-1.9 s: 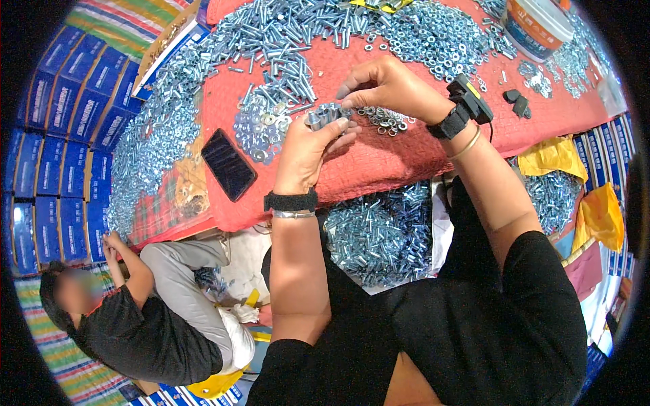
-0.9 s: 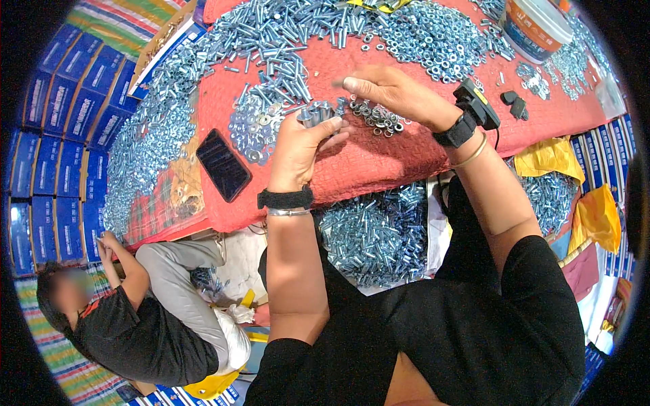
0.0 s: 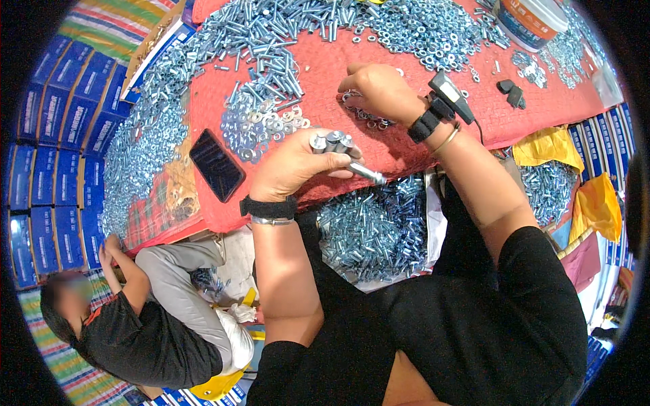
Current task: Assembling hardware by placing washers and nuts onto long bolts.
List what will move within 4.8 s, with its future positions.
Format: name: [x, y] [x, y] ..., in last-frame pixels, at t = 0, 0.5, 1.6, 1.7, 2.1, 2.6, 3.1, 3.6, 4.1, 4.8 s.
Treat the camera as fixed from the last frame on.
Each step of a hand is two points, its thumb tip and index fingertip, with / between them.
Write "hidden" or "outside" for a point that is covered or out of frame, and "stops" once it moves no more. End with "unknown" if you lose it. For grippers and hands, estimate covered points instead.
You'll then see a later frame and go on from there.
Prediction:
bunch of silver bolts: [331, 143] [300, 116] [323, 119] [324, 119] [317, 115] [315, 115] [315, 112] [313, 113] [312, 112] [347, 145]
silver bolt with washers: hidden hidden hidden hidden hidden hidden [331, 108] [330, 108] [327, 109] [375, 184]
small silver hex nut: hidden [348, 83] [339, 107] [339, 107] [336, 105] [333, 104] [333, 102] [331, 103] [328, 104] hidden
left hand: [346, 158]/[352, 150] [319, 120]/[323, 115] [341, 127]/[344, 119] [342, 128]/[345, 120] [332, 116]/[335, 110] [333, 119]/[335, 112] [330, 117]/[331, 111] [328, 117]/[332, 113] [327, 120]/[328, 113] [362, 160]/[368, 159]
right hand: [349, 99]/[347, 90] [349, 88]/[347, 80] [344, 111]/[339, 106] [345, 111]/[340, 106] [345, 110]/[339, 105] [337, 109]/[331, 102] [321, 80]/[336, 91] [329, 76]/[344, 93] [332, 92]/[346, 102] [376, 69]/[382, 66]

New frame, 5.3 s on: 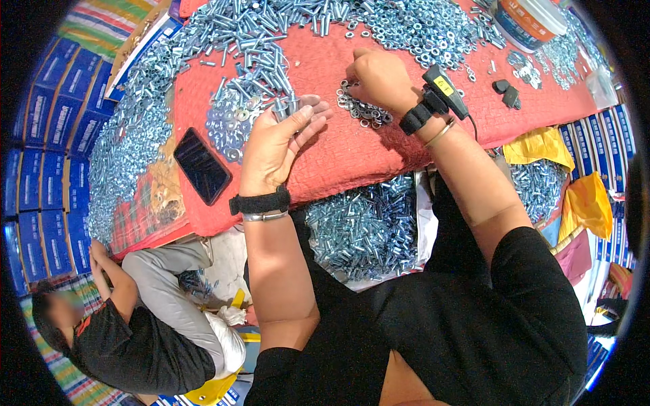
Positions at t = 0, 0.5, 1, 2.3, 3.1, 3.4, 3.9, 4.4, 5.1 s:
bunch of silver bolts: [284, 108] [285, 108] [292, 106] [319, 104] [326, 105] [325, 106] [320, 104] [315, 103] hidden
small silver hex nut: hidden hidden [366, 72] [361, 81] [338, 91] [335, 92] [328, 91] stops
left hand: [306, 106]/[312, 102] [307, 111]/[311, 104] [312, 110]/[317, 101] [339, 112]/[343, 103] [341, 116]/[347, 104] [341, 121]/[344, 102] [335, 119]/[340, 96] [333, 114]/[332, 91] [325, 95]/[319, 78]
right hand: [355, 88]/[359, 77] [365, 54]/[369, 56] [371, 68]/[372, 62] [369, 87]/[364, 82] [347, 97]/[341, 91] [343, 94]/[335, 91] [337, 94]/[324, 87] [331, 96]/[324, 92] [329, 87]/[322, 87]

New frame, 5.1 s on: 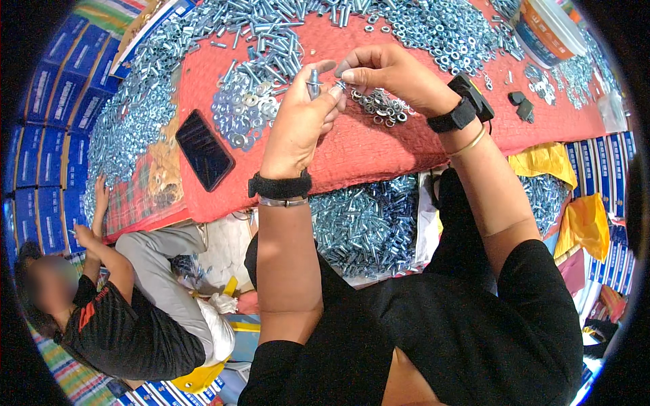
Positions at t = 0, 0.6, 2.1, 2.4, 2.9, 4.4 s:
silver bolt with washers: [336, 89] [339, 89] [341, 87] [341, 89] [377, 94] hidden
silver bolt with washers: [314, 83] [312, 83] [313, 84] [313, 85] [288, 87] [307, 90]
small silver hex nut: [341, 82] [343, 84] [346, 82] [346, 85] [384, 81] hidden
left hand: [342, 87]/[336, 69] [342, 88]/[334, 60] [340, 90]/[333, 61] [340, 92]/[335, 63] [316, 99]/[323, 73] [329, 109]/[340, 81]
right hand: [346, 78]/[339, 78] [342, 78]/[352, 88] [368, 44]/[358, 83] [359, 58]/[355, 87] [388, 75]/[375, 80] [379, 80]/[370, 73]

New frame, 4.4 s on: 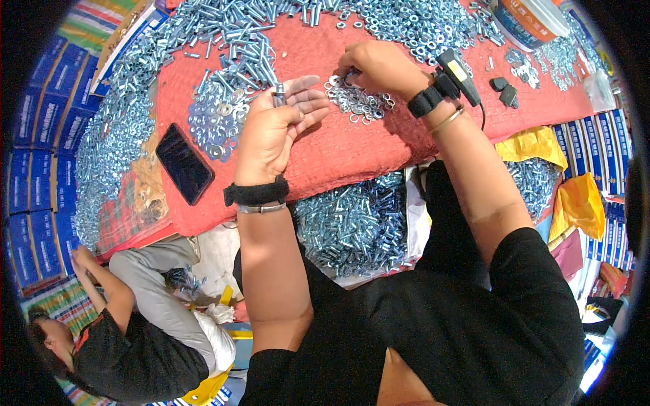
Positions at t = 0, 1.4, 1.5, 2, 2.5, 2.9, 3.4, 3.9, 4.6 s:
silver bolt with washers: [279, 95] [314, 99] [311, 98] [310, 92] [307, 93] [300, 96] [296, 102] [285, 102] hidden
small silver hex nut: [345, 74] [320, 89] [316, 87] [317, 78] [311, 84] [305, 87] [305, 91] [289, 99] hidden
left hand: [303, 113]/[312, 82] [318, 124]/[340, 95] [319, 121]/[337, 92] [319, 118]/[330, 88] [317, 117]/[330, 81] [304, 108]/[300, 68] [291, 88]/[289, 65] [255, 83]/[264, 83] [241, 83]/[243, 81]
right hand: [354, 77]/[345, 71] [327, 88]/[327, 95] [322, 82]/[319, 84] [316, 71]/[310, 74] [318, 87]/[306, 85] [310, 89]/[298, 89] [311, 89]/[298, 92] [293, 101]/[284, 97] [298, 65]/[288, 94]

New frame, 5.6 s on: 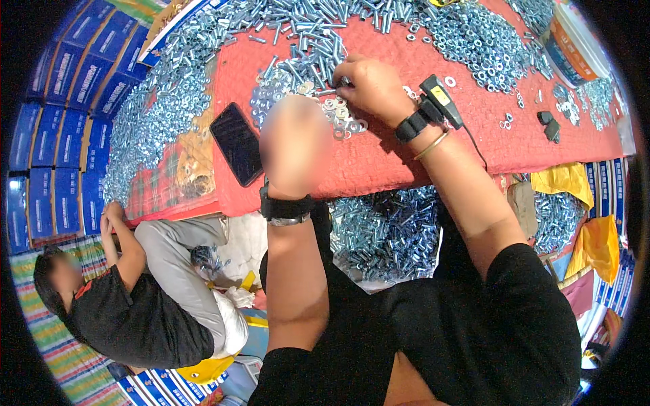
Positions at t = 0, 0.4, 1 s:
plain silver bolt: [343, 82] [335, 92] [360, 101]
flat silver washer: hidden [313, 98] [354, 102]
left hand: [316, 105]/[321, 105] [314, 105]/[310, 91] [351, 103]/[351, 102]
right hand: [344, 87]/[342, 79] [351, 90]/[349, 85] [369, 101]/[368, 94]

